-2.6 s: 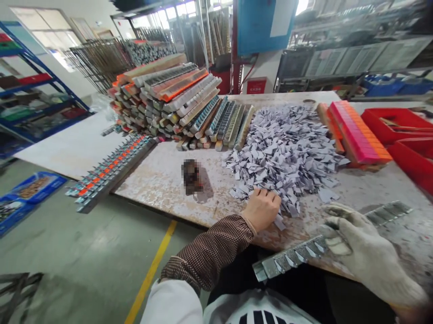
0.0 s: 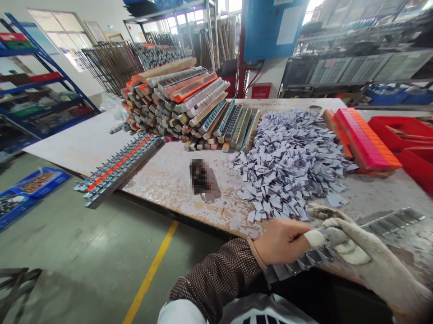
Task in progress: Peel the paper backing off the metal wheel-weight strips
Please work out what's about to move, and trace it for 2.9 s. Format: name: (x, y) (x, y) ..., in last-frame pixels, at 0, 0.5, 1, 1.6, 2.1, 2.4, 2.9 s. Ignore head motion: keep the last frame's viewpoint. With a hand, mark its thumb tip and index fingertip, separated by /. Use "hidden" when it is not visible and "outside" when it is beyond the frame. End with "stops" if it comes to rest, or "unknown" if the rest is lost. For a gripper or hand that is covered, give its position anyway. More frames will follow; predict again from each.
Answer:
long slotted grey metal strip: hidden hidden (339, 242) (344, 237) (347, 236) (345, 235) (342, 234)
small pale grey flat piece: hidden hidden (344, 256) (354, 238) hidden hidden hidden
left hand: (328, 246)/(300, 249) (325, 247)/(300, 248) (332, 266)/(313, 262) (307, 271)/(313, 251) stops

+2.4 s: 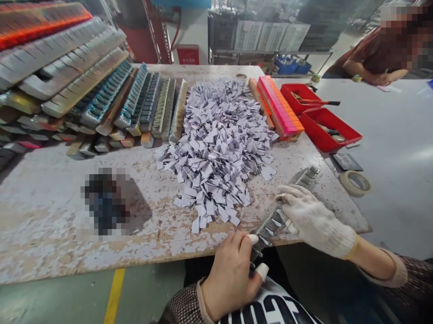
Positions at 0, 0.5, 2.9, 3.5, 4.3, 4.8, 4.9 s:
long slotted grey metal strip: (279, 217) (277, 217) (276, 216) (279, 220) (274, 230) (272, 237) (272, 236)
left hand: (258, 270)/(258, 244) (259, 269)/(258, 245) (248, 274)/(259, 247) (264, 280)/(259, 251) (252, 256)/(250, 245) (244, 245)/(244, 239) (244, 246)/(244, 240)
right hand: (286, 209)/(278, 207) (285, 212)/(276, 210) (278, 203)/(276, 202) (264, 169)/(266, 164) (252, 193)/(249, 192) (250, 199)/(249, 192) (249, 200)/(248, 191)

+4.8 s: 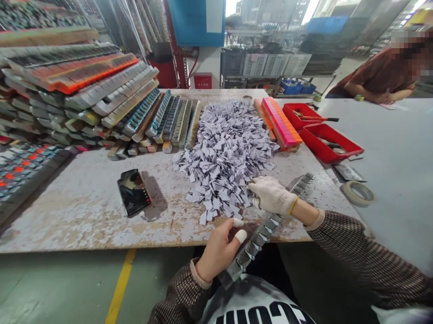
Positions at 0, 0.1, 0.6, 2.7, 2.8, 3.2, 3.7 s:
long slotted grey metal strip: (269, 227) (269, 226) (270, 226) (278, 220) (279, 221) (276, 218) (273, 218)
small pale grey flat piece: hidden hidden hidden hidden (286, 243) (286, 214) hidden
left hand: (244, 233)/(245, 229) (244, 233)/(245, 230) (243, 233)/(244, 230) (303, 280)/(274, 277) (291, 261)/(271, 263) (264, 261)/(262, 241) (268, 262)/(262, 243)
right hand: (253, 198)/(252, 192) (252, 199)/(251, 192) (262, 197)/(255, 192) unknown

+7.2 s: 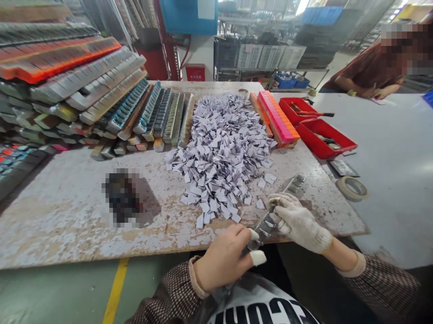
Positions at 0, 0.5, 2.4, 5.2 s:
left hand: (258, 254)/(254, 242) (250, 199)/(251, 200) (254, 215)/(246, 208) (290, 262)/(271, 255)
right hand: (273, 212)/(273, 215) (294, 215)/(294, 216) (291, 210)/(281, 206) (294, 233)/(286, 236)

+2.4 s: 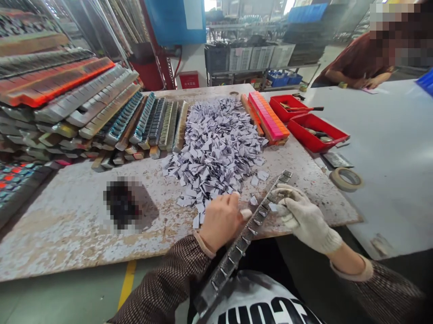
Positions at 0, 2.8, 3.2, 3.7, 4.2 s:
small pale grey flat piece: hidden (275, 235) (274, 203) hidden hidden
left hand: (246, 212)/(239, 206) (278, 255)/(262, 249) (256, 256)/(257, 236) (255, 256)/(256, 235) (216, 210)/(224, 202)
right hand: (279, 205)/(270, 202) (283, 227)/(276, 230) (275, 200)/(274, 201) (271, 198)/(267, 198) (274, 202)/(278, 203)

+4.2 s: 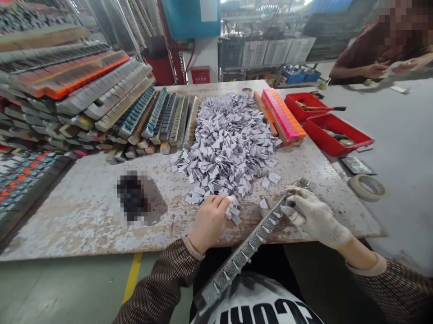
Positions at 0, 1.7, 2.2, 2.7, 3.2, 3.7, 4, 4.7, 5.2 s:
long slotted grey metal strip: (256, 239) hidden (263, 235) (262, 228) (264, 228) (257, 230) (253, 236) (254, 239) (255, 240)
small pale grey flat piece: hidden (274, 226) (283, 235) (298, 208) (289, 199) hidden hidden hidden hidden
small pale grey flat piece: hidden hidden hidden hidden hidden hidden hidden (250, 196) (270, 212)
left hand: (225, 209)/(233, 202) (270, 232)/(257, 249) (293, 241)/(261, 249) (277, 245)/(268, 235) (263, 249)/(265, 231) (265, 239)/(260, 225) (236, 186)/(237, 185) (246, 203)/(246, 196) (271, 215)/(252, 226)

